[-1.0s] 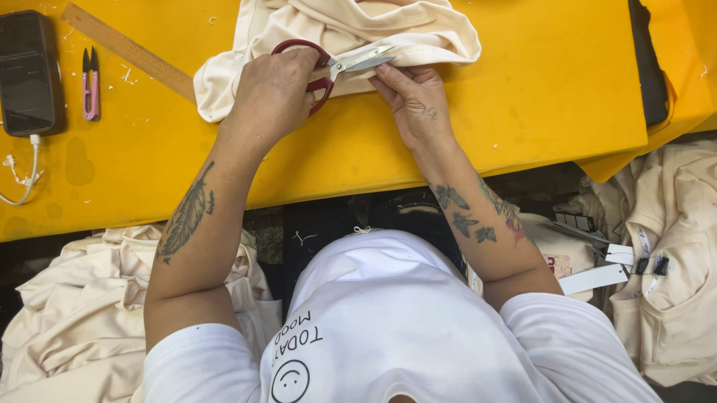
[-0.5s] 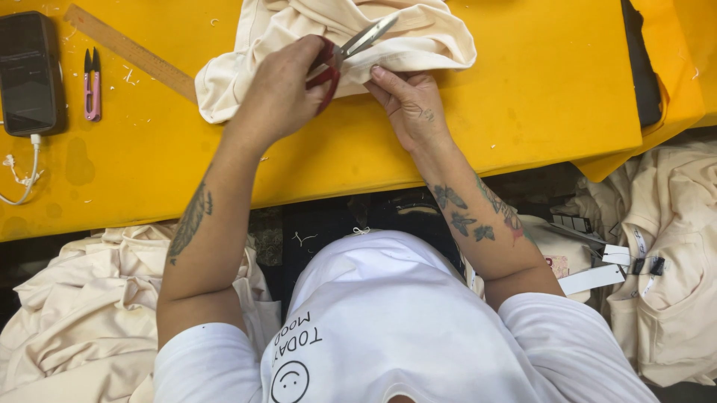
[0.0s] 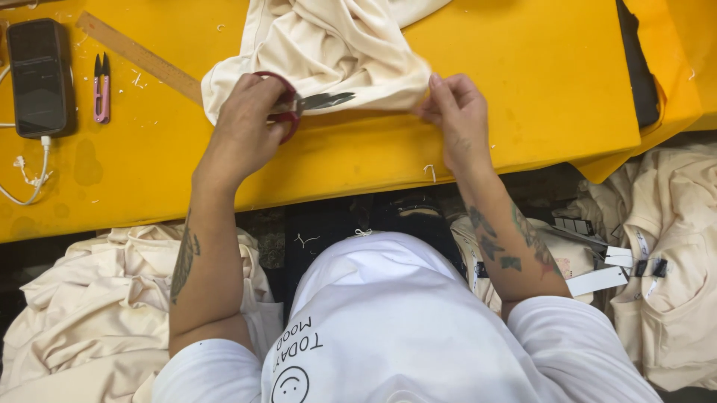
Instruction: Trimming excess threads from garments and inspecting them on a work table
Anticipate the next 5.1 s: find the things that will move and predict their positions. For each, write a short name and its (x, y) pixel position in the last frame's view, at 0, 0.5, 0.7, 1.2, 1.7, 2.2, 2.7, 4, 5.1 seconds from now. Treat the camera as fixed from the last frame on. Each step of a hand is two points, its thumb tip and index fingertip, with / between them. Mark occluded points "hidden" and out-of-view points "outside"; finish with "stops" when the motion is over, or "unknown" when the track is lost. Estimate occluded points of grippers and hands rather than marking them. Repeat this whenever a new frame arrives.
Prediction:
red-handled scissors: (298, 105) (234, 110) (244, 111) (235, 120) (242, 130) (247, 134) (303, 131) (304, 128) (297, 125)
cream garment: (325, 52) (312, 55) (314, 58) (311, 62) (307, 69) (303, 71) (307, 69) (308, 69) (299, 72)
left hand: (283, 123)/(286, 107) (227, 130)/(222, 115) (238, 133)/(233, 116) (232, 139)/(227, 127) (236, 152)/(230, 138) (239, 157)/(234, 142) (291, 156)/(289, 137) (283, 158)/(287, 134) (291, 150)/(283, 131)
right hand: (435, 78)/(438, 97) outside/(446, 6) (435, 7)/(422, 13) (407, 38)/(401, 30) (390, 69)/(391, 57) (383, 83)/(375, 71) (352, 101)/(380, 71) (348, 109)/(369, 74) (361, 96)/(355, 86)

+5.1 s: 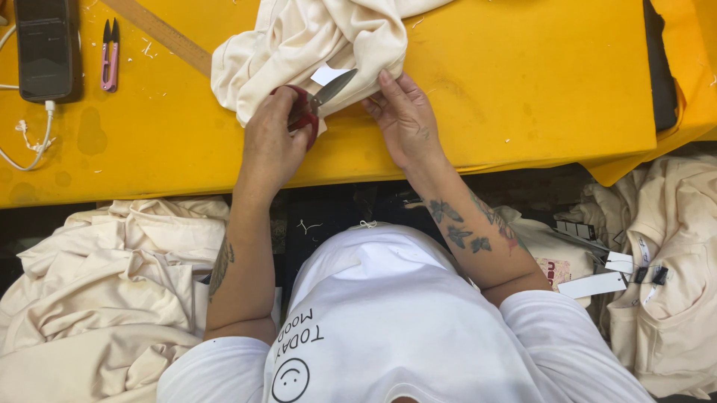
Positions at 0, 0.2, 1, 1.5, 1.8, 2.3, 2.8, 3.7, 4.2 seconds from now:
red-handled scissors: (313, 103) (300, 99) (312, 113) (275, 99) (181, 93) (190, 95) stops
cream garment: (319, 47) (311, 47) (312, 52) (318, 56) (414, 70) (411, 68) (437, 44) (473, 60) (430, 24)
left hand: (304, 129)/(298, 109) (287, 126)/(283, 107) (293, 146)/(294, 119) (276, 118)/(270, 111) (196, 108)/(172, 111) (273, 80)/(244, 45) (202, 57)/(201, 48) (295, 118)/(285, 83) (343, 65)/(323, 4)
right hand: (381, 77)/(376, 66) (368, 84)/(365, 70) (358, 96)/(356, 72) (377, 89)/(372, 69) (619, 46)/(592, 19) (548, 64)/(602, 47) (678, 16)/(681, 16) outside outside

